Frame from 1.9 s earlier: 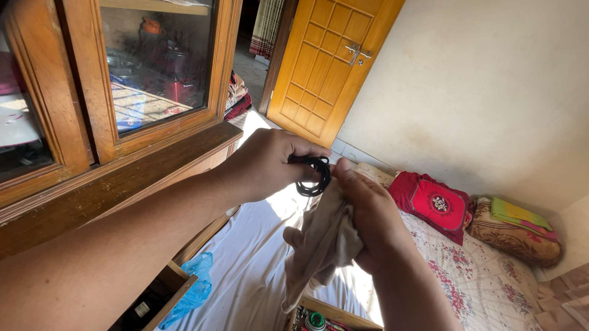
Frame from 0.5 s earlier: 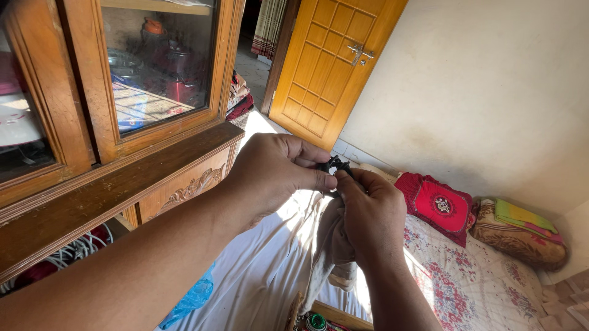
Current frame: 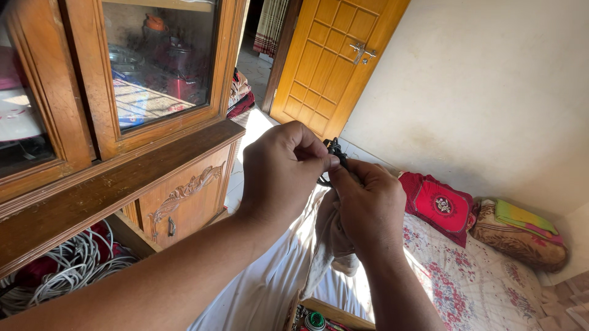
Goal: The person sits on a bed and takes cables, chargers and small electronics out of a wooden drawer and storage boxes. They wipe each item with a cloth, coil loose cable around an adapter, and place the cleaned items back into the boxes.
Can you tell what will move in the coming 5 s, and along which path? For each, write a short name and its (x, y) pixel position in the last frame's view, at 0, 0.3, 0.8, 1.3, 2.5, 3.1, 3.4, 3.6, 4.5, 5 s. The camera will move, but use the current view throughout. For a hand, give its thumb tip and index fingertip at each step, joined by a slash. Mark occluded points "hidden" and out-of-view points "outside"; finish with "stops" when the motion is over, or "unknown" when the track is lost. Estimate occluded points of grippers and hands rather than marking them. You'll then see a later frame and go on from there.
small coiled black cable: (331, 160) (329, 169) (330, 172) (331, 171) (330, 177) (342, 173) (335, 177) (339, 175) (336, 174) (326, 171)
beige cleaning cloth: (329, 234) (324, 239) (338, 238) (345, 240) (339, 244) (343, 245) (343, 250) (344, 246) (337, 247) (338, 241)
left hand: (332, 158)/(321, 158) (332, 156)/(331, 149) (334, 157)/(342, 153) (325, 160)/(334, 150) (334, 175)/(337, 163) (335, 160)/(343, 153) (341, 161)/(356, 155) (340, 163)/(353, 160) (326, 173)/(339, 160) (329, 173)/(335, 155)
right hand: (335, 166)/(339, 166) (328, 172)/(334, 172) (339, 170)/(332, 172) (346, 173)/(333, 174) (348, 170)/(335, 177) (363, 168)/(347, 175) (357, 171)/(344, 181) (359, 166)/(345, 179) (344, 173)/(333, 180) (338, 172)/(329, 176)

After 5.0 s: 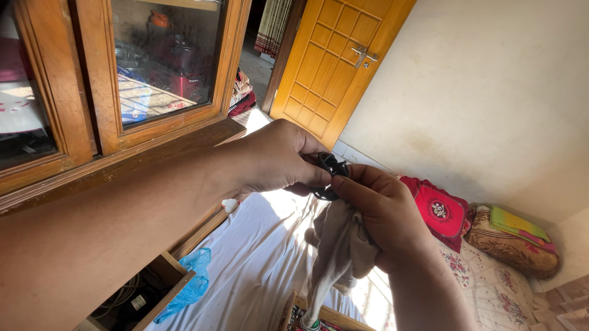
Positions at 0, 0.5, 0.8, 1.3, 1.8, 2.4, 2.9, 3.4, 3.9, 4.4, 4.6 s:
small coiled black cable: (329, 175) (323, 181) (321, 178) (339, 176) (340, 188) (351, 166) (351, 175) (349, 182) (343, 183) (344, 196) (350, 192)
beige cleaning cloth: (339, 246) (338, 250) (328, 247) (341, 244) (354, 258) (349, 235) (340, 251) (353, 253) (370, 245) (362, 246) (355, 251)
left hand: (332, 178)/(338, 160) (328, 179)/(327, 171) (323, 179)/(321, 164) (318, 170)/(333, 172) (320, 173)/(324, 167) (335, 153)/(347, 156) (331, 161)/(334, 156) (353, 178)/(350, 171) (344, 179)/(344, 171) (340, 200)/(359, 186) (353, 195)/(366, 181)
right hand: (340, 176)/(331, 180) (332, 182)/(332, 183) (327, 183)/(320, 185) (346, 176)/(341, 183) (351, 190)/(345, 194) (369, 168)/(357, 176) (369, 173)/(350, 182) (363, 177)/(347, 182) (365, 185)/(369, 187) (388, 177)/(374, 185) (389, 182)/(371, 194)

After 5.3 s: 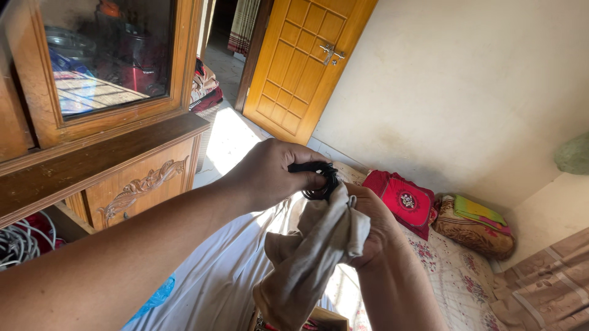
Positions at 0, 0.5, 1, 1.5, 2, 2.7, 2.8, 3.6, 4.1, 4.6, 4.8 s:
small coiled black cable: (318, 179) (270, 182) (171, 198) (125, 223) (61, 291) (18, 320) outside outside outside (39, 263) (39, 263)
beige cleaning cloth: (315, 243) (293, 242) (223, 261) (181, 282) (170, 317) (169, 324) (169, 323) (170, 323) (175, 321) (187, 294) (213, 265)
left hand: (325, 181)/(332, 164) (283, 200)/(293, 177) (211, 216)/(223, 194) (156, 236)/(160, 226) (59, 296)/(57, 291) (25, 325)/outside outside outside outside (136, 285)/(131, 278) (203, 256)/(212, 256)
right hand: (332, 181)/(320, 186) (306, 175)/(288, 192) (222, 192)/(207, 216) (169, 225)/(165, 244) (168, 271)/(167, 280) (166, 283)/(166, 292) (166, 284)/(166, 291) (166, 284)/(167, 292) (173, 283)/(173, 290) (205, 259)/(201, 261) (232, 248)/(229, 240)

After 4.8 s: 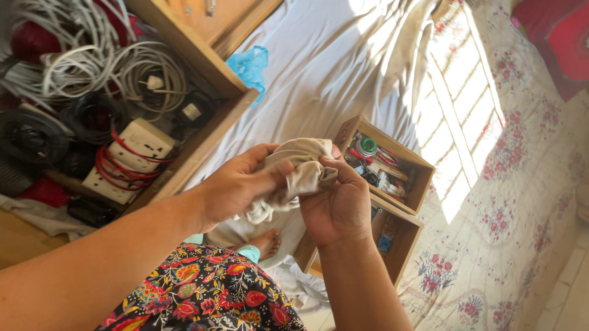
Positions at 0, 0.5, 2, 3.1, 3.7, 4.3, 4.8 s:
beige cleaning cloth: (293, 175) (374, 209) (347, 209) (319, 203) (323, 210) (337, 220) (334, 220)
black adapter with cable and loose wires: (371, 178) (371, 178) (371, 178) (350, 193) (361, 198) (356, 200) (354, 203)
left hand: (282, 164)/(293, 156) (335, 179)/(332, 165) (352, 202)/(347, 196) (338, 217)/(336, 208) (347, 218)/(336, 205) (347, 203)/(343, 203) (348, 201)/(344, 198)
right hand: (325, 160)/(323, 143) (404, 213)/(413, 216) (359, 208)/(357, 207) (342, 195)/(351, 190) (358, 201)/(359, 201) (351, 204)/(349, 202) (352, 205)/(352, 204)

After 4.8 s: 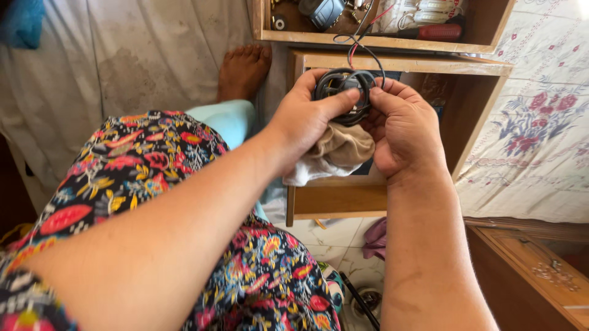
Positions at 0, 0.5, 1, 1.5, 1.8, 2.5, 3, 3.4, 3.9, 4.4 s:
beige cleaning cloth: (333, 153) (284, 213) hidden hidden hidden hidden hidden hidden hidden hidden
black adapter with cable and loose wires: (344, 95) (307, 112) hidden hidden hidden hidden hidden hidden hidden hidden
left hand: (352, 85)/(345, 75) (287, 70)/(307, 68) unknown
right hand: (376, 88)/(375, 83) (496, 93)/(496, 84) unknown

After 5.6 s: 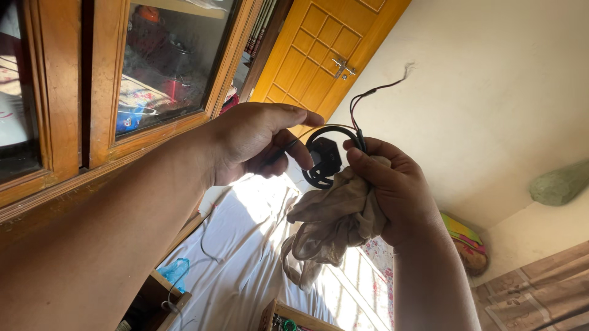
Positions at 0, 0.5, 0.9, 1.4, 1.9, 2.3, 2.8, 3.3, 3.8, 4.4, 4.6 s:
beige cleaning cloth: (333, 216) (331, 196) (323, 199) (347, 216) (352, 257) (393, 277) (346, 260) (379, 204) (336, 223) (376, 244) (346, 227)
black adapter with cable and loose wires: (327, 157) (322, 135) (293, 101) (278, 108) (249, 81) (286, 141) (299, 131) (331, 170) (354, 180) (300, 121) (304, 126)
left hand: (298, 115)/(321, 130) (324, 142)/(325, 149) (299, 102)/(305, 107) (293, 104)/(279, 82) (264, 56)/(259, 72) (298, 116)/(298, 131) (315, 149)/(303, 127) (329, 193)/(333, 157) (357, 197)/(360, 128) (309, 128)/(297, 113) (317, 138)/(300, 126)
right hand: (357, 152)/(348, 146) (358, 137)/(356, 129) (370, 145)/(364, 148) (396, 154)/(387, 157) (384, 215)/(374, 217) (382, 215)/(380, 216) (340, 202)/(344, 192) (381, 161)/(384, 150) (377, 154)/(372, 142) (380, 181)/(374, 179) (367, 161)/(365, 152)

